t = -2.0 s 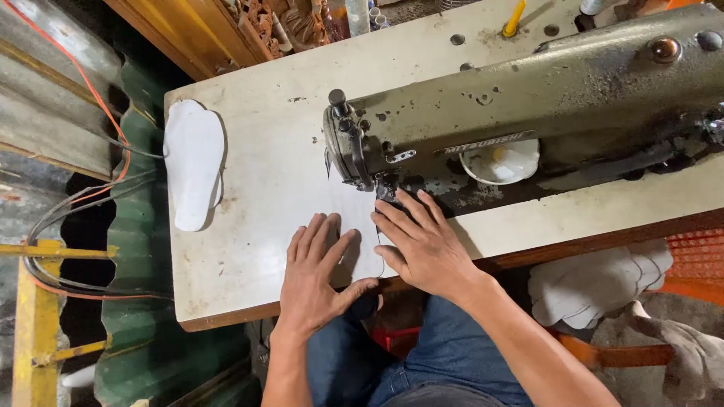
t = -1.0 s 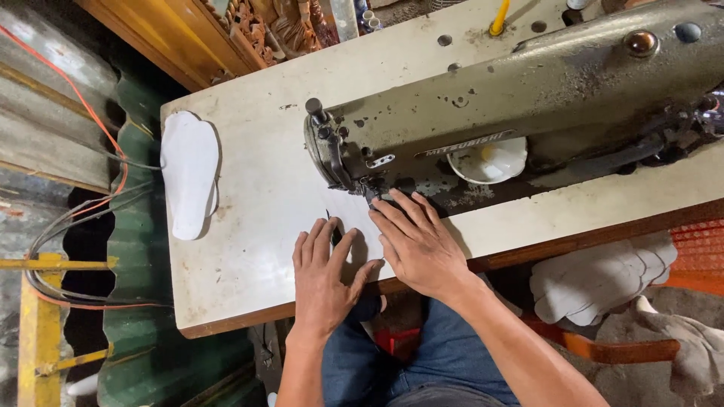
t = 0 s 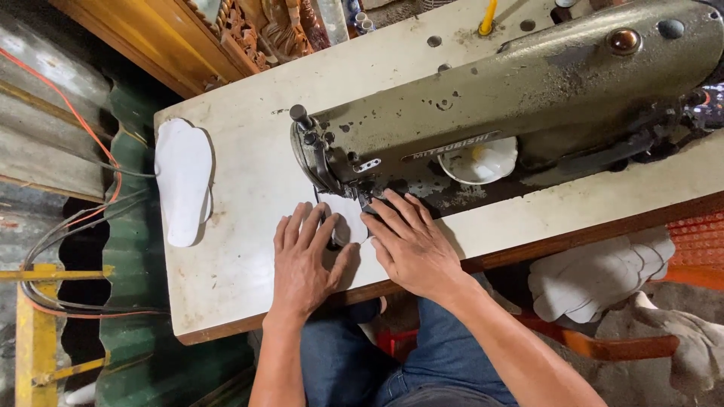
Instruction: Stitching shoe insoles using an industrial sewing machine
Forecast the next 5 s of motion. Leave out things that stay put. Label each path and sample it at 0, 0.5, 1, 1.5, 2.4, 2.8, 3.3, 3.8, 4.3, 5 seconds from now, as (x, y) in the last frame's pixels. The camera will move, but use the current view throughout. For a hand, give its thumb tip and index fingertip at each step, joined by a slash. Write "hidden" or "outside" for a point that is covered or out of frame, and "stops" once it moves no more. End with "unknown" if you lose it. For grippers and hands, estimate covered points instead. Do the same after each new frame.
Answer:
white fabric insole with dark edge: (343, 207) (343, 204) (342, 200) (329, 164) (296, 178) (296, 184) (294, 199) (299, 221) (317, 233) (348, 244)
left hand: (353, 246)/(336, 218) (348, 235)/(334, 207) (343, 223)/(332, 199) (327, 194)/(327, 165) (315, 218)/(309, 194) (313, 225)/(305, 201) (316, 235)/(306, 213) (326, 258)/(314, 233) (335, 273)/(320, 250) (377, 305)/(361, 274)
right hand: (376, 241)/(364, 219) (376, 240)/(362, 219) (375, 239)/(362, 211) stops

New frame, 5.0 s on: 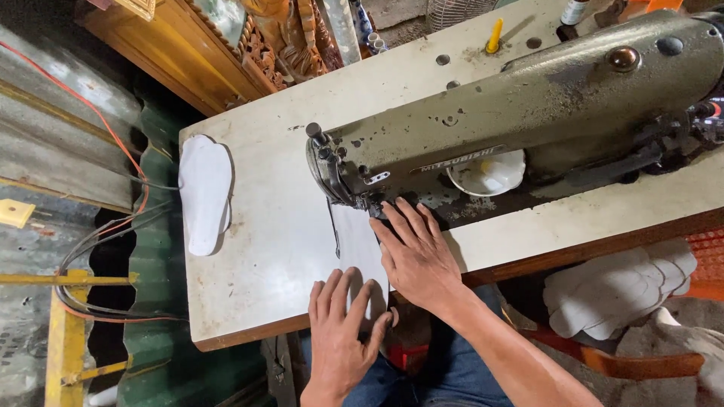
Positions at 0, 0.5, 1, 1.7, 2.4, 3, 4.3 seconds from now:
white fabric insole with dark edge: (359, 253) (357, 254) (357, 249) (354, 238) (352, 227) (350, 222) (348, 216)
left hand: (387, 314)/(371, 283) (376, 318)/(362, 286) (367, 310)/(355, 280) (361, 298)/(347, 269) (355, 283)/(343, 254) (353, 271)/(340, 244) (354, 253)/(339, 231)

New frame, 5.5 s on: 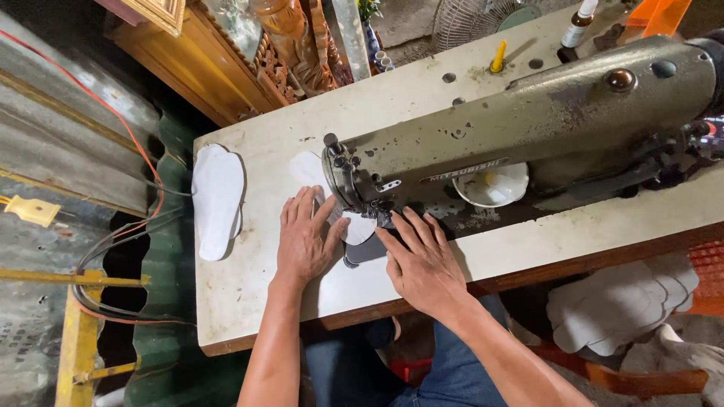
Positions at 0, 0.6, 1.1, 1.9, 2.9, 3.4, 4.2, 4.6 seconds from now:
white fabric insole with dark edge: (329, 201) (320, 203) (320, 220) (335, 239) (359, 260) (365, 262) (367, 250) (367, 244)
left hand: (346, 222)/(335, 201) (350, 226)/(329, 201) (348, 234)/(329, 212) (352, 262)/(333, 239) (384, 310)/(370, 282) (396, 327)/(382, 295) (393, 310)/(384, 288) (393, 304)/(382, 281)

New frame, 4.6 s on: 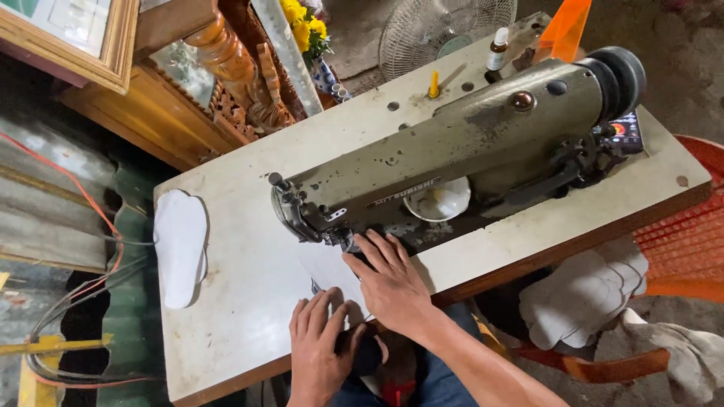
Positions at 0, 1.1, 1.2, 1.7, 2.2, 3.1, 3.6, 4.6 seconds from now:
white fabric insole with dark edge: (330, 270) (333, 261) (333, 260) (327, 256) (326, 254) (323, 248) (304, 215) (309, 276)
left hand: (362, 326)/(349, 305) (346, 303)/(339, 281) (346, 300)/(338, 278) (341, 292)/(329, 271) (338, 282)/(326, 262) (316, 262)/(316, 246) (308, 247)/(307, 225) (322, 308)/(308, 288)

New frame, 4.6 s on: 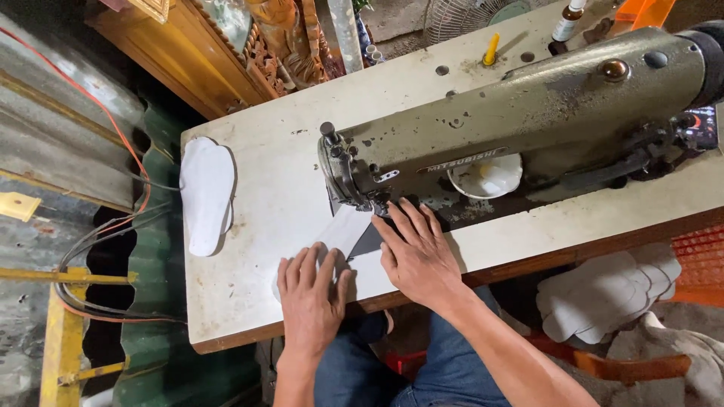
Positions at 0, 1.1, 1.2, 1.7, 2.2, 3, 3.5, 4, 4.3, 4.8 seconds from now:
white fabric insole with dark edge: (337, 240) (359, 251) (358, 251) (358, 245) (358, 237) (358, 227) (356, 221) (355, 218) stops
left hand: (347, 273)/(334, 252) (371, 319)/(356, 287) (370, 318)/(356, 286) (364, 307)/(353, 278) (364, 297)/(351, 268) (359, 277)/(348, 251) (356, 267)/(345, 242) (355, 258)/(345, 233) (358, 250)/(344, 228) (361, 240)/(343, 217)

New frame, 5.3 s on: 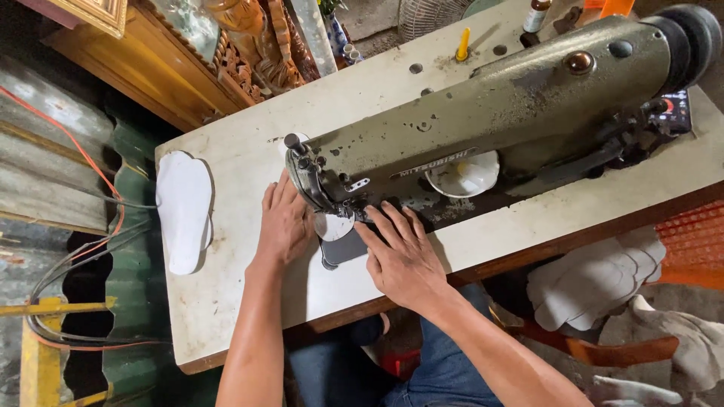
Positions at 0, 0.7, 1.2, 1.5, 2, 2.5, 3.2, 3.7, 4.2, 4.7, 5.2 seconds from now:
white fabric insole with dark edge: (315, 192) (305, 232) (333, 261) (332, 250) (351, 264) (347, 257) (343, 252) (343, 249) (341, 237) stops
plain white fabric insole: hidden hidden hidden (581, 264) (581, 264) (563, 282) (544, 299) outside (309, 335) (313, 310) (346, 322)
left hand: (313, 211)/(314, 183) (308, 258)/(299, 240) (351, 320)/(335, 301) (368, 324)/(349, 305) (381, 332)/(364, 301) (378, 325)/(359, 288) (376, 318)/(354, 279) (354, 312)/(351, 283) (349, 304)/(348, 304) (325, 309)/(311, 286) (329, 318)/(346, 297)
right hand: (375, 250)/(358, 227) (374, 256)/(367, 236) (474, 315)/(489, 282) (531, 293)/(543, 270) (548, 330)/(556, 285) (547, 312)/(555, 292) (626, 271)/(616, 260) (394, 339)/(388, 318) (375, 277)/(365, 261) (368, 292)/(359, 263) (369, 290)/(360, 272)

